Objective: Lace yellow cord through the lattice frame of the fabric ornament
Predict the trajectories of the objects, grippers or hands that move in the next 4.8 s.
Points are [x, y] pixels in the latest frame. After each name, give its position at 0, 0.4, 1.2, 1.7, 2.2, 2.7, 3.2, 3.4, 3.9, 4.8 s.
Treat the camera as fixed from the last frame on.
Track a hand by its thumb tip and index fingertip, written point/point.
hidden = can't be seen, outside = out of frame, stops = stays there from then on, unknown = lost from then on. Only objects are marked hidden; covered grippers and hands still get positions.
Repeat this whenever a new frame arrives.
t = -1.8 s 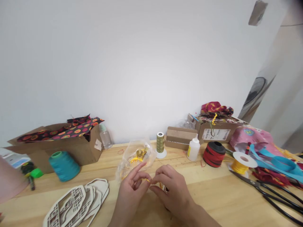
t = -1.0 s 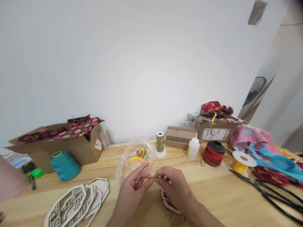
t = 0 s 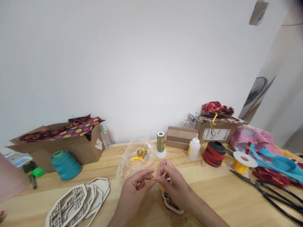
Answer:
fabric ornament with wooden lattice frame: [172, 201] [171, 201] [173, 199] [173, 202] [174, 202] [173, 205] [173, 205] [173, 203] [172, 200] outside
yellow cord: [155, 180] [158, 181] [160, 183] [157, 182] [159, 182] [157, 183] [157, 184] [158, 184] [155, 180] [132, 187]
left hand: [154, 181]/[154, 170] [155, 181]/[156, 180] [154, 182]/[156, 183] [152, 177]/[153, 178] [155, 182]/[157, 183] [153, 179]/[154, 180] [155, 180]/[157, 179] [157, 182]/[158, 180] [151, 175]/[152, 178] [136, 169]/[139, 166]
right hand: [160, 176]/[159, 181] [160, 175]/[161, 180] [166, 166]/[164, 166] [161, 187]/[162, 182] [166, 165]/[166, 168] [158, 179]/[152, 183] [160, 174]/[159, 183] [160, 171]/[159, 181] [162, 173]/[159, 183] outside/[138, 217]

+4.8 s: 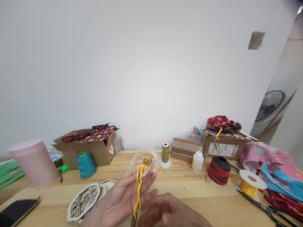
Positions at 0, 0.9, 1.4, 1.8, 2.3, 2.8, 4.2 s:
fabric ornament with wooden lattice frame: [134, 221] outside [155, 205] [153, 205] [154, 204] [152, 212] [157, 210]
yellow cord: [139, 186] [156, 180] [156, 178] [158, 183] [157, 183] [154, 191] [158, 189]
left hand: [143, 172]/[145, 169] [156, 164]/[157, 165] [150, 174]/[150, 174] [153, 186]/[153, 189] [150, 179]/[152, 191] [150, 182]/[153, 180] [158, 188]/[168, 192]
right hand: [169, 222]/[142, 212] [161, 199]/[154, 203] [157, 194]/[152, 185] [155, 192]/[154, 186] [155, 192]/[155, 187] [153, 201]/[152, 196] [157, 196]/[158, 189]

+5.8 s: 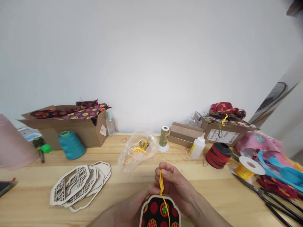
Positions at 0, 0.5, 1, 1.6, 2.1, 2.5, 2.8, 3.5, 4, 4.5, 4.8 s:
fabric ornament with wooden lattice frame: [160, 216] [159, 214] [160, 214] [159, 211] [154, 195] [146, 179] [156, 213] [159, 219] [155, 211] [153, 191] [154, 190]
yellow cord: [161, 184] [160, 180] [163, 181] [160, 180] [153, 168] [142, 158] [159, 180] [161, 189] [152, 174] [147, 161] [150, 162]
left hand: [162, 188]/[169, 208] [161, 184]/[168, 205] [161, 185]/[176, 205] [160, 180]/[173, 207] [153, 172]/[166, 183] [143, 164]/[152, 164] [158, 179]/[167, 206] [160, 191]/[170, 217] [153, 178]/[166, 202] [149, 167]/[169, 183] [149, 170]/[162, 175]
right hand: [162, 172]/[162, 167] [164, 168]/[165, 163] [166, 161]/[161, 162] [163, 167]/[159, 170] [172, 153]/[160, 156] [172, 154]/[162, 156] [164, 170]/[157, 167] [158, 181]/[159, 177] [167, 159]/[157, 168] [168, 158]/[160, 162] [158, 171]/[156, 167]

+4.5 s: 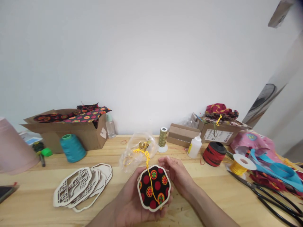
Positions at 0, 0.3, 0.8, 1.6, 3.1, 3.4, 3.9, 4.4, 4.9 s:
fabric ornament with wooden lattice frame: [154, 188] [155, 187] [158, 184] [178, 172] hidden [170, 194] [170, 190] [173, 197] [167, 190]
yellow cord: [147, 161] [150, 162] [151, 165] [151, 170] [154, 178] [158, 178] [158, 175] [159, 179] [154, 173]
left hand: [150, 166]/[168, 180] [150, 169]/[162, 174] [148, 166]/[151, 168] [147, 171]/[145, 176] [152, 173]/[150, 182] [153, 173]/[149, 182] [152, 170]/[152, 178] [153, 169]/[151, 176] [150, 169]/[151, 177]
right hand: [167, 157]/[160, 161] [158, 169]/[156, 166] [160, 167]/[159, 165] [180, 159]/[177, 158] [152, 184]/[154, 193] [163, 166]/[162, 178] [166, 163]/[164, 171] [164, 164]/[159, 165] [165, 162]/[164, 166]

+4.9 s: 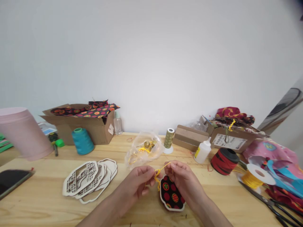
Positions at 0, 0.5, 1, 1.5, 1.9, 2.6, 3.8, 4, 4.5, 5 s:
fabric ornament with wooden lattice frame: [172, 194] [171, 199] [171, 199] [168, 198] [168, 197] [169, 198] [171, 199] [161, 201] [150, 206] [157, 221]
yellow cord: [159, 175] [162, 182] [158, 179] [163, 183] [163, 185] [157, 182] [158, 179] [150, 174] [150, 162] [156, 180]
left hand: [155, 170]/[156, 178] [159, 174]/[159, 183] [152, 163]/[161, 171] [163, 177]/[164, 184] [161, 177]/[159, 189] [159, 172]/[160, 189] [157, 172]/[160, 177] [148, 163]/[152, 162] [149, 147]/[155, 146] [162, 163]/[164, 165]
right hand: [171, 164]/[170, 168] [169, 169]/[170, 175] [164, 168]/[164, 174] [164, 168]/[164, 174] [165, 168]/[165, 173] [169, 175]/[165, 178] [167, 168]/[164, 171] [168, 168]/[162, 168] [166, 190]/[152, 171] outside/[149, 217]

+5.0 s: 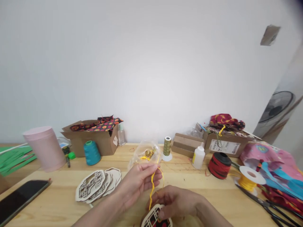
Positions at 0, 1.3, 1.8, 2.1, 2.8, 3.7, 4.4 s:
fabric ornament with wooden lattice frame: [157, 219] [164, 212] stops
yellow cord: [153, 180] [163, 182] [159, 187] [158, 188] [159, 189] [163, 190] [160, 184]
left hand: [157, 166]/[160, 167] [165, 178]/[167, 183] [165, 178]/[170, 177] [164, 176]/[169, 176] [164, 177]/[167, 182] [166, 181]/[170, 187] [162, 178]/[165, 179]
right hand: [160, 222]/[148, 212] [170, 178]/[164, 176] [168, 181]/[161, 178] [168, 181]/[159, 175] [168, 184]/[158, 174] [166, 181]/[166, 183] [165, 187]/[164, 177]

